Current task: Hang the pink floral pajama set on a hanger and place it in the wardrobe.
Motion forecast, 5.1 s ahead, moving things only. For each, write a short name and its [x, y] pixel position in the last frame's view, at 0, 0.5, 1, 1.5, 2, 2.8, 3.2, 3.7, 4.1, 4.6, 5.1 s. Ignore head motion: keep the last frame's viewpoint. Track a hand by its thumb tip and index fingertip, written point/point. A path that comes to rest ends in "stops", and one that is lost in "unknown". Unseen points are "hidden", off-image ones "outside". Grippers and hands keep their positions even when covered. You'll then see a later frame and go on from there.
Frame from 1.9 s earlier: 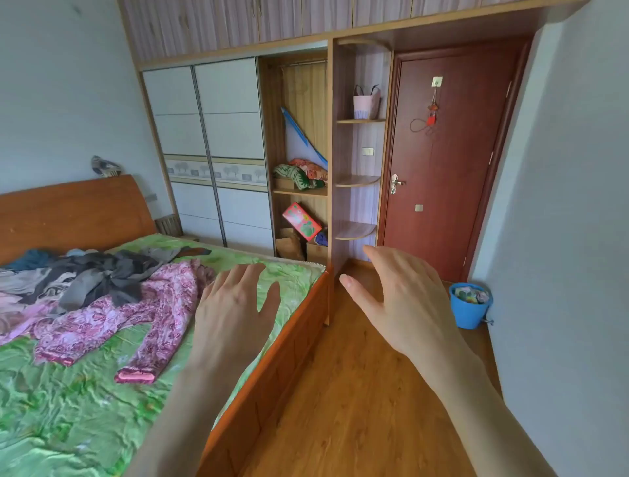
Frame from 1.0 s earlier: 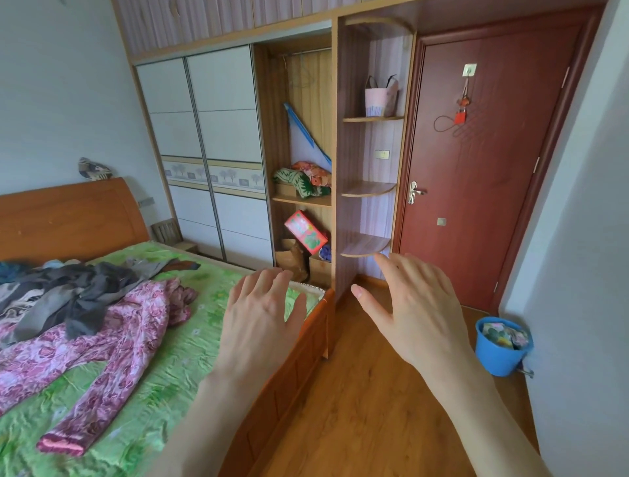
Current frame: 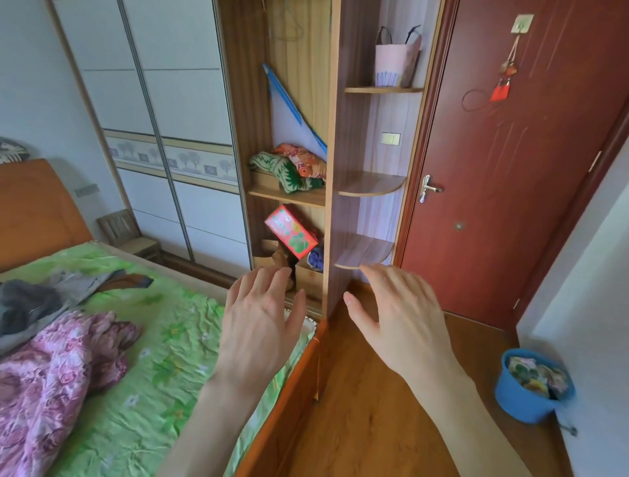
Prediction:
left hand: [299, 294]/[285, 277] [332, 216]/[325, 209] [340, 176]/[332, 170] [324, 151]/[314, 152] [296, 153]/[289, 149] [256, 151]/[247, 149] [230, 150]/[222, 148] [170, 158]/[159, 157] [125, 173]/[110, 172] [76, 218]/[60, 217] [79, 273]/[64, 279]
right hand: [352, 295]/[367, 275] [366, 216]/[374, 206] [364, 181]/[368, 176] [339, 155]/[338, 152] [310, 149]/[310, 147] [264, 139]/[259, 136] [234, 136]/[228, 132] [175, 148]/[166, 143] [126, 163]/[110, 159] [74, 202]/[49, 202] [77, 267]/[56, 270]

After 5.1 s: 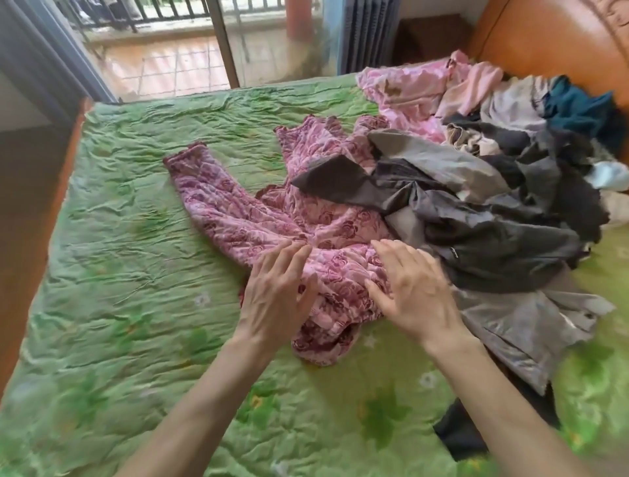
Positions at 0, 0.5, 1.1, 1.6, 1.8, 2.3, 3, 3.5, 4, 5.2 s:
pink floral pajama pants: [300, 228] [300, 228] [344, 247] [292, 227] [219, 236] hidden hidden hidden hidden hidden
left hand: [312, 273]/[306, 245] [351, 325]/[344, 296] [333, 317]/[336, 301] [304, 324]/[291, 305] [269, 326]/[261, 309] [117, 362]/[91, 318] outside unknown
right hand: [367, 283]/[376, 245] [365, 310]/[366, 282] [383, 312]/[371, 291] [393, 296]/[374, 284] [390, 293]/[374, 272] [346, 289]/[344, 242] [15, 327]/[89, 202] unknown

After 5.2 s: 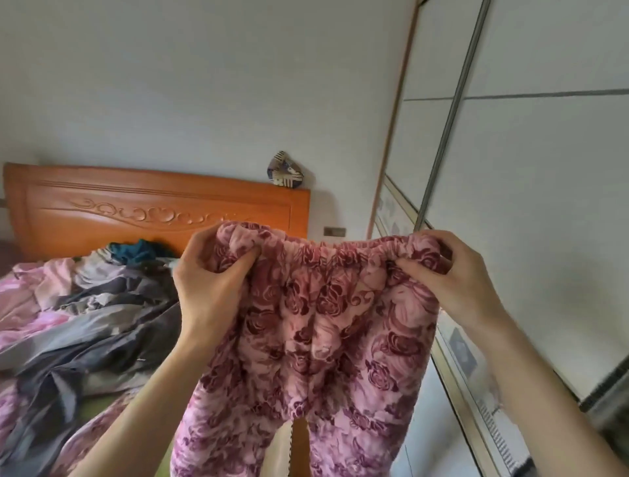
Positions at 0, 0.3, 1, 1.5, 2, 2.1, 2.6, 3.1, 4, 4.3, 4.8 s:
pink floral pajama pants: [310, 349] [367, 354] [501, 301] [546, 302] outside outside hidden hidden hidden hidden hidden
left hand: [257, 248]/[232, 225] [310, 244]/[289, 223] [439, 208]/[427, 191] [509, 201]/[500, 184] outside outside outside outside unknown
right hand: [398, 264]/[409, 242] [464, 262]/[476, 245] [627, 226]/outside outside unknown

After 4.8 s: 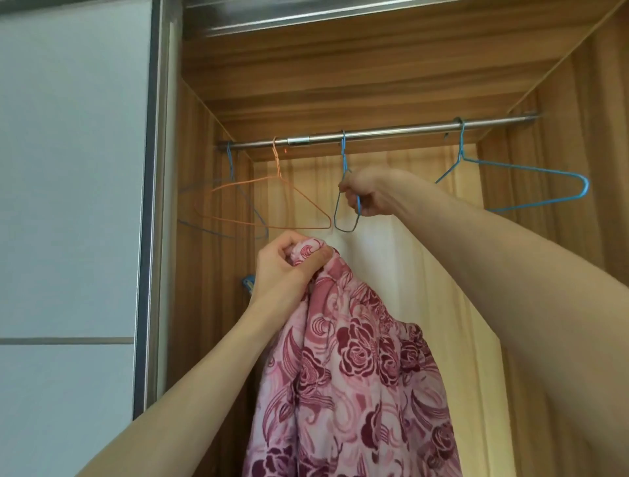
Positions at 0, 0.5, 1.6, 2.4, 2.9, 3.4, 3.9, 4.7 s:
pink floral pajama pants: [349, 374] [346, 390] [357, 447] [346, 476] outside outside outside outside
blue wire hanger: [346, 197] [377, 191] [454, 334] [455, 325] [431, 343] [419, 351] [420, 376] [423, 301]
left hand: [328, 251]/[318, 252] [323, 261]/[315, 263] [346, 297]/[345, 299] [348, 330]/[334, 325] [373, 363]/[356, 357] [382, 371]/[361, 367] [382, 379]/[346, 388] [350, 299]/[327, 328]
right hand: [344, 190]/[344, 190] [385, 200]/[378, 207] [445, 275]/[438, 304] [451, 291]/[488, 300] [403, 317]/[441, 309] [387, 326]/[428, 322] [377, 335]/[413, 353] [401, 415]/[391, 402]

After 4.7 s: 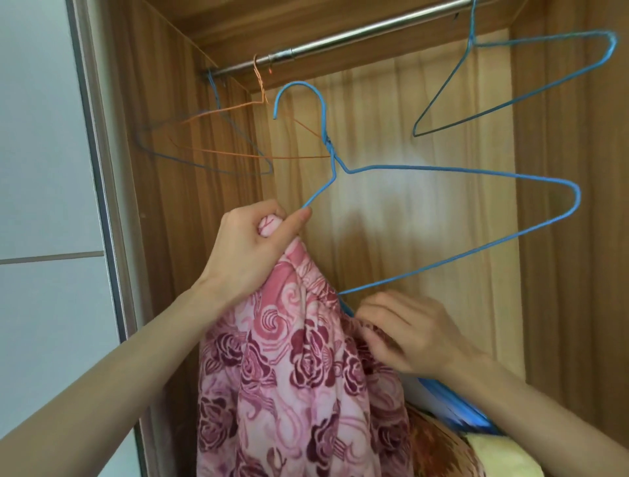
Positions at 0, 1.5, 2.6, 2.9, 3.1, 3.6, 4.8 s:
pink floral pajama pants: [300, 369] [361, 372] [378, 376] [396, 367] [412, 349] [425, 330] [443, 203]
blue wire hanger: [393, 211] [320, 255] [344, 226] [364, 202] [380, 175] [392, 156] [354, 46]
left hand: [304, 209]/[286, 240] [278, 273]/[234, 303] [302, 242]/[276, 275] [323, 216]/[297, 247] [303, 212]/[288, 236] [336, 186]/[317, 220] [351, 98]/[337, 110]
right hand: [363, 317]/[356, 307] [507, 261]/[504, 252] [425, 245]/[473, 266] [433, 236]/[477, 249] [465, 188]/[536, 211] [477, 168]/[514, 198] [401, 8]/outside

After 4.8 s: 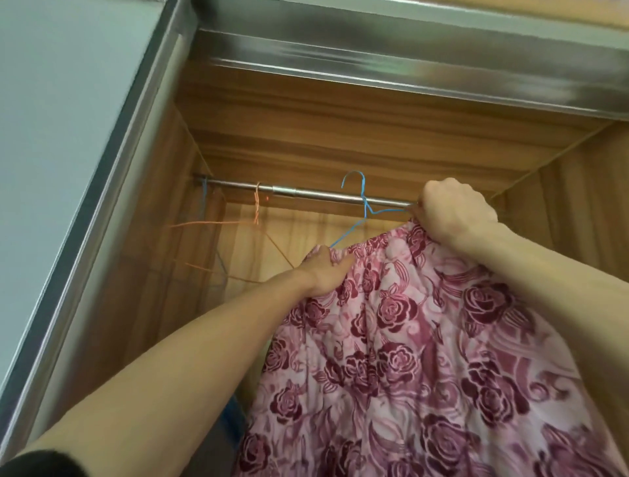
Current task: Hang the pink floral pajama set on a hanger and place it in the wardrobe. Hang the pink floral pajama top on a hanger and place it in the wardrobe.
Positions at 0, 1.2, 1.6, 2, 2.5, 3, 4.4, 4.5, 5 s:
pink floral pajama pants: [403, 364] [419, 380] [380, 398] [389, 437] [389, 437] [389, 437] hidden hidden hidden
blue wire hanger: [368, 214] [390, 240] [382, 243] [390, 262] [390, 262] hidden hidden hidden hidden
left hand: [354, 253]/[330, 254] [402, 259]/[392, 261] [370, 264]/[359, 265] [402, 314]/[384, 294] outside outside unknown
right hand: [416, 205]/[428, 204] [425, 237]/[431, 232] [390, 248]/[411, 253] [429, 304]/[438, 265] outside outside unknown

